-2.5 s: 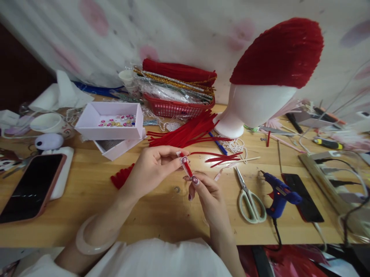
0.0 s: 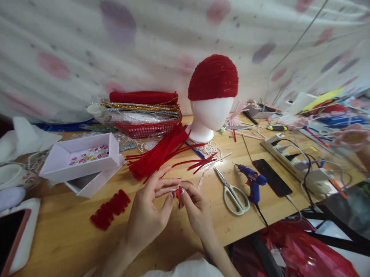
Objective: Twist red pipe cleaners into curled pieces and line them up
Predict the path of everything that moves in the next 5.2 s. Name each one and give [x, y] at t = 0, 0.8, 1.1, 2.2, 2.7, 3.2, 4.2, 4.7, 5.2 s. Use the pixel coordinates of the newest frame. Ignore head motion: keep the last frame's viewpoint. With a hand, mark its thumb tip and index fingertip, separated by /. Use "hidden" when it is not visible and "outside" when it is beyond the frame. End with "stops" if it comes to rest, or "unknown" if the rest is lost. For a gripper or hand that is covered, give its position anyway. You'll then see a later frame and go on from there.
short red pipe cleaner piece: [177, 193] [187, 187] [203, 186] [174, 201] [173, 194] [170, 195] [170, 192] [167, 195] [166, 195]
left hand: [174, 193]/[170, 169] [180, 193]/[174, 175] [169, 189]/[170, 174] [170, 190]/[168, 185] [163, 186]/[159, 182] [161, 185]/[155, 180] [164, 190]/[168, 184] [161, 177]/[161, 182] [151, 186]/[145, 163]
right hand: [180, 188]/[173, 192] [188, 190]/[179, 185] [208, 182]/[199, 177] [181, 196]/[172, 191] [174, 202]/[168, 198] [170, 205]/[165, 208] [175, 200]/[169, 211] [175, 204]/[171, 221] [174, 204]/[171, 220]

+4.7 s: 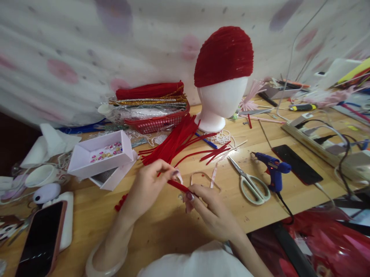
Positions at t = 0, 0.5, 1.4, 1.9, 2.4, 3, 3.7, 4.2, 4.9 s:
short red pipe cleaner piece: [181, 187] [180, 187] [181, 182] [189, 187] [187, 196] [189, 198] [194, 188] [203, 183] [208, 198]
left hand: [173, 169]/[174, 175] [164, 179]/[156, 156] [95, 185]/[63, 161] [182, 188]/[193, 183] [178, 192]/[188, 192] [182, 200]/[184, 205] [197, 185]/[192, 190] [195, 184]/[196, 193] [200, 199]/[199, 202]
right hand: [190, 196]/[187, 211] [188, 195]/[187, 211] [190, 188]/[184, 200] [194, 188]/[187, 200] [190, 195]/[189, 207] [192, 202]/[192, 213] [201, 191]/[200, 200] [203, 179]/[205, 192] [202, 190]/[207, 205]

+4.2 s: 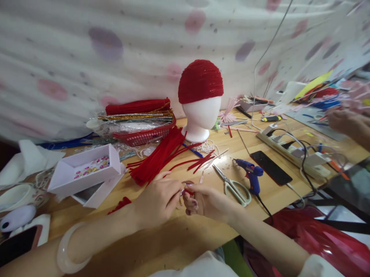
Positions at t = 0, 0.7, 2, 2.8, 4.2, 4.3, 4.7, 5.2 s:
short red pipe cleaner piece: [187, 191] [193, 205] [183, 203] [185, 198] [195, 206] [197, 202] [194, 201] [192, 203]
left hand: [180, 191]/[181, 201] [184, 207]/[185, 210] [184, 201]/[180, 210] [177, 199]/[182, 208] [202, 203]/[192, 209] [201, 201]/[193, 206] [195, 200]/[190, 209] [186, 209]/[187, 216]
right hand: [186, 187]/[189, 199] [187, 198]/[192, 212] [184, 201]/[188, 212] [185, 196]/[186, 205] [198, 204]/[197, 215] [202, 206]/[199, 217] [197, 199]/[198, 213] [186, 201]/[193, 212]

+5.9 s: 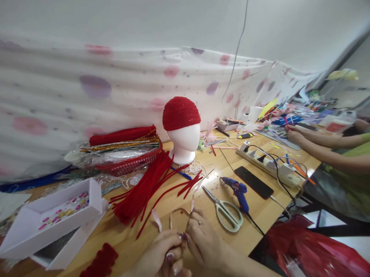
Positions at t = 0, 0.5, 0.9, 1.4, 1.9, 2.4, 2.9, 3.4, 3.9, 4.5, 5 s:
short red pipe cleaner piece: [183, 237] [183, 235] [185, 232] [185, 217] [184, 219] [177, 231] [173, 252] [176, 231] [177, 231] [174, 228] [176, 238]
left hand: [184, 232]/[181, 242] [177, 243]/[180, 246] [178, 240]/[182, 241] [176, 221]/[182, 223] [172, 220]/[182, 221] [166, 234]/[175, 235] [165, 247]/[169, 258] [169, 238]/[174, 239] [177, 229]/[173, 245] [174, 239]/[177, 241] [173, 248]/[173, 248]
right hand: [188, 235]/[187, 246] [181, 236]/[187, 244] [186, 234]/[185, 241] [190, 222]/[188, 229] [188, 219]/[194, 228] [179, 232]/[189, 247] [179, 257]/[188, 263] [173, 231]/[181, 239] [180, 227]/[185, 243] [170, 227]/[183, 238] [172, 242]/[184, 244]

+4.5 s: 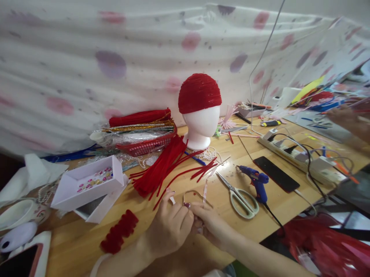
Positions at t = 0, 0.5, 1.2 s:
short red pipe cleaner piece: [188, 207] [190, 215] [189, 197]
left hand: [188, 217]/[191, 219] [187, 223]/[186, 224] [190, 198]/[188, 209]
right hand: [185, 205]/[197, 216] [186, 218]/[198, 222] [192, 197]/[193, 208]

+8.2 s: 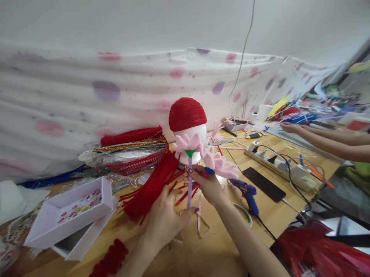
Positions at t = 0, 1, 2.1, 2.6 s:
short red pipe cleaner piece: hidden [183, 205] [186, 216] hidden
bunch of pink pipe cleaner flowers: [203, 158] [286, 109] [298, 117] hidden
left hand: [188, 203]/[183, 194] [183, 205]/[186, 211] [183, 214]/[188, 219] unknown
right hand: [187, 170]/[187, 171] [271, 124]/[266, 125] [272, 127]/[268, 127] unknown

